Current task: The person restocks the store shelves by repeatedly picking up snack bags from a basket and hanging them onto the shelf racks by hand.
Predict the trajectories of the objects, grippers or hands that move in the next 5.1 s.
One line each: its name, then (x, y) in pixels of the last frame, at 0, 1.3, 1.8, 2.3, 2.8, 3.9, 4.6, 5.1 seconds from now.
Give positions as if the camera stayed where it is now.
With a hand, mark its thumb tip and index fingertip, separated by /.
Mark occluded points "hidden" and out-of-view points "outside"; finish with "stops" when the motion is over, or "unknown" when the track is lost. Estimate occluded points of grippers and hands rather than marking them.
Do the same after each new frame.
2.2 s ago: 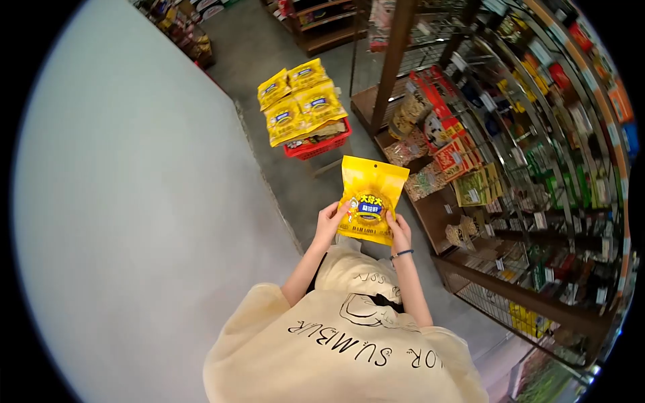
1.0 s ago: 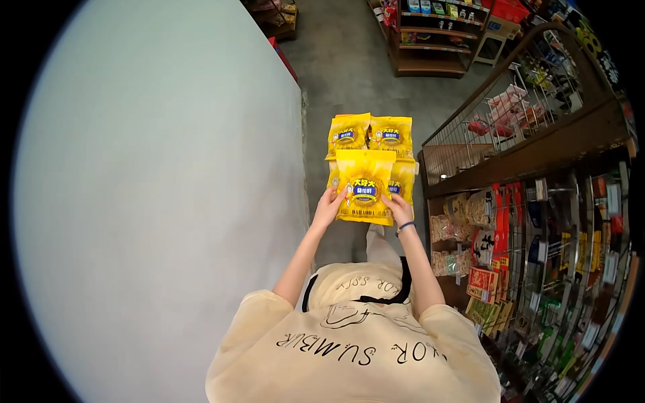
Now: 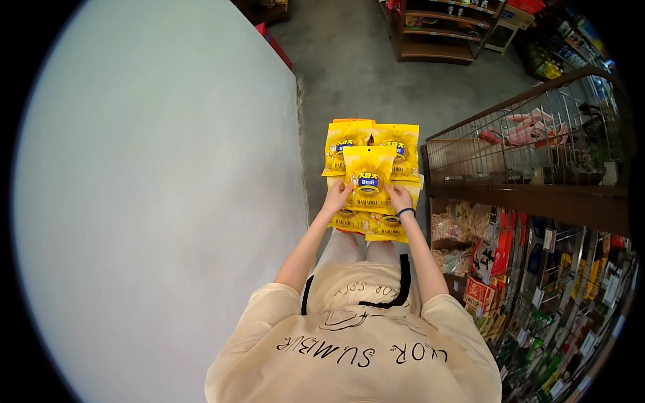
left hand: (352, 185)/(347, 185) (311, 227)/(314, 224) (286, 252)/(284, 251) (301, 264)/(297, 260) (349, 285)/(345, 276) (368, 275)/(364, 277) (371, 287)/(370, 284) (334, 287)/(331, 282)
right hand: (386, 185)/(390, 187) (357, 223)/(368, 215) (329, 262)/(330, 258) (387, 319)/(386, 316) (375, 349)/(373, 346) (376, 356)/(373, 352) (364, 348)/(359, 346) (385, 337)/(381, 335)

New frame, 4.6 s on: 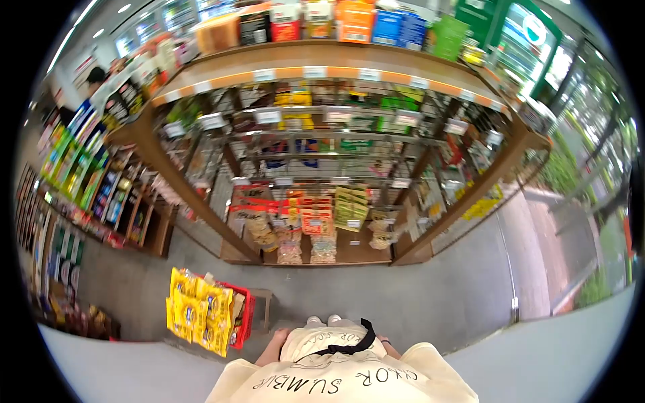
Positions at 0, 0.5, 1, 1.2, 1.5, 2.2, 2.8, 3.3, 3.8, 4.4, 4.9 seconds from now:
yellow snack bag: (186, 313) (186, 313) (186, 313) (186, 313) (186, 313) (186, 313) (192, 313) (190, 313) (206, 306) (320, 297) (414, 302)
left hand: (288, 328)/(289, 328) (285, 359)/(285, 360) (295, 376)/(298, 378) (297, 381)/(301, 382) (284, 374)/(287, 376) (188, 333)/(187, 334) (187, 322)/(193, 325) (181, 322)/(189, 322) (190, 313)/(196, 313) (300, 279)/(302, 279) (408, 289)/(407, 289)
right hand: (370, 335)/(375, 337) (355, 315)/(360, 317) (345, 327)/(349, 326) (346, 326)/(350, 325) (345, 324)/(351, 324) (213, 306)/(215, 305) (188, 298)/(195, 295) (189, 299)/(194, 299) (219, 296)/(219, 297) (345, 296)/(343, 295) (432, 296)/(430, 290)

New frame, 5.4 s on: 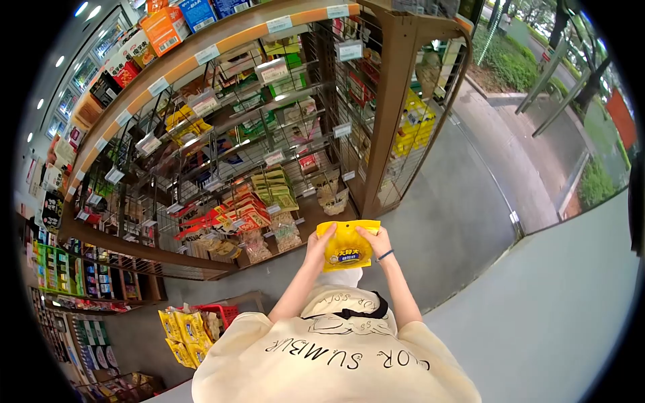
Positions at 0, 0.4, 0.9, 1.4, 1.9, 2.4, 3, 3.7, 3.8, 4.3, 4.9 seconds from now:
yellow snack bag: (348, 245) (345, 190) (341, 154) (340, 147) (338, 146) (324, 122) (320, 116) stops
left hand: (333, 226)/(334, 228) (331, 172)/(333, 175) (328, 136)/(329, 138) (325, 129)/(327, 132) (325, 129)/(327, 131) (314, 108)/(317, 110) (309, 103)/(311, 104) (307, 156)/(306, 153) (313, 179)/(314, 175) (345, 318)/(348, 321) (343, 355)/(346, 353)
right hand: (359, 230)/(357, 228) (354, 174)/(353, 172) (351, 139)/(350, 139) (349, 130)/(348, 131) (347, 129)/(347, 130) (334, 105)/(334, 106) (327, 95)/(329, 96) (343, 190)/(338, 188) (357, 203)/(353, 202) (449, 238)/(448, 242) (329, 246)/(330, 247)

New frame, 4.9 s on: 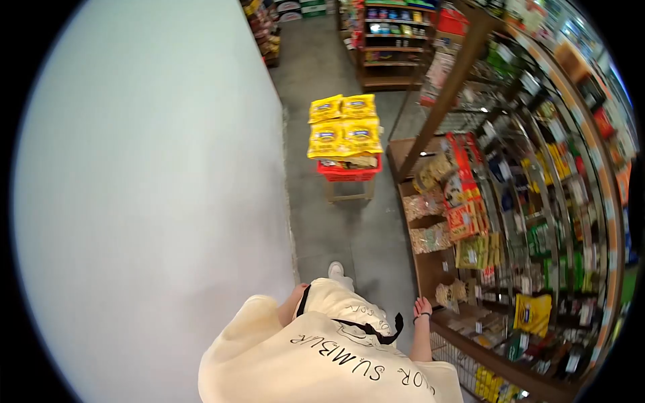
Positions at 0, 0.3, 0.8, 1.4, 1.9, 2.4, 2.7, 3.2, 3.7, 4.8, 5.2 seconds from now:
yellow snack bag: (326, 109) (326, 109) (326, 109) (326, 109) (325, 108) (324, 111) (316, 107) (308, 105) (347, 144) (429, 304) (464, 334)
left hand: (309, 286)/(308, 286) (288, 272)/(288, 274) (291, 240)/(292, 243) (302, 147)/(304, 149) (305, 106)/(307, 110) (311, 107)/(316, 112) (304, 100)/(306, 105) (297, 95)/(302, 102) (344, 123)/(348, 127) (438, 291)/(436, 293) (479, 325)/(475, 326)
right hand: (424, 299)/(421, 298) (369, 255)/(369, 254) (369, 202)/(366, 203) (331, 115)/(332, 112) (331, 103)/(340, 105) (332, 105)/(342, 109) (325, 102)/(333, 105) (319, 105)/(324, 106) (357, 153)/(364, 153) (425, 323)/(431, 321) (459, 346)/(461, 345)

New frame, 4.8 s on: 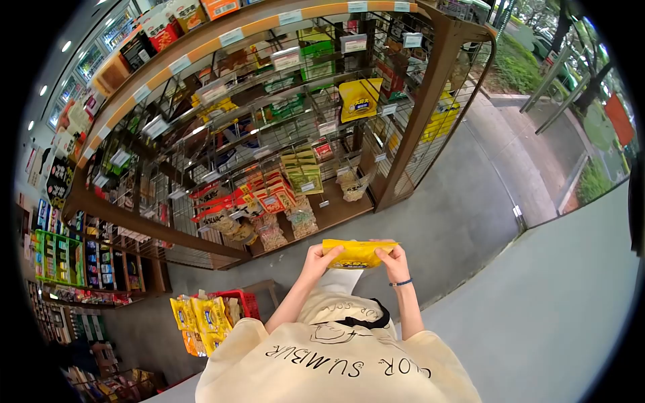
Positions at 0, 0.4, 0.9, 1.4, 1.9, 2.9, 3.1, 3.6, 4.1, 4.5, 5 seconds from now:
yellow snack bag: (358, 253) (386, 196) (383, 151) (381, 124) (382, 120) (364, 97) (364, 92) (363, 92) (361, 103) stops
left hand: (341, 249)/(345, 248) (374, 184)/(376, 186) (375, 141)/(375, 141) (378, 113)/(376, 113) (380, 107)/(377, 109) (356, 90)/(356, 91) (355, 87)/(354, 89) (353, 90)/(352, 92) (354, 118)/(347, 117) (362, 191)/(360, 189) (358, 302)/(355, 305)
right hand: (378, 251)/(376, 242) (401, 195)/(399, 192) (392, 146)/(391, 145) (390, 122)/(390, 119) (390, 119)/(388, 117) (373, 85)/(373, 88) (373, 80)/(373, 80) (375, 78)/(374, 79) (371, 118)/(379, 117) (382, 177)/(376, 176) (446, 228)/(446, 231)

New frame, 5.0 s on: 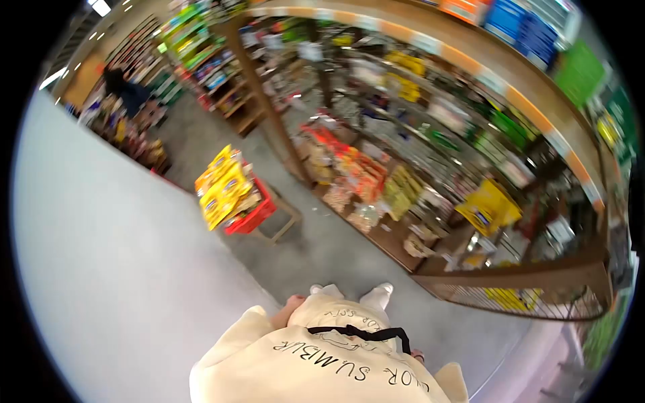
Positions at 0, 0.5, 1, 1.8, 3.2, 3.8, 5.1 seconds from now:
yellow snack bag: (221, 160) (221, 160) (221, 160) (221, 160) (190, 163) (185, 206) (345, 339)
left hand: (306, 299)/(303, 298) (260, 304)/(263, 302) (271, 344)/(275, 347) (202, 187)/(203, 187) (177, 164)/(183, 164) (178, 206)/(179, 205) (346, 325)/(348, 324)
right hand: (414, 347)/(412, 349) (308, 256)/(306, 254) (276, 269)/(276, 268) (236, 157)/(238, 156) (199, 152)/(202, 151) (195, 201)/(198, 200) (353, 348)/(358, 343)

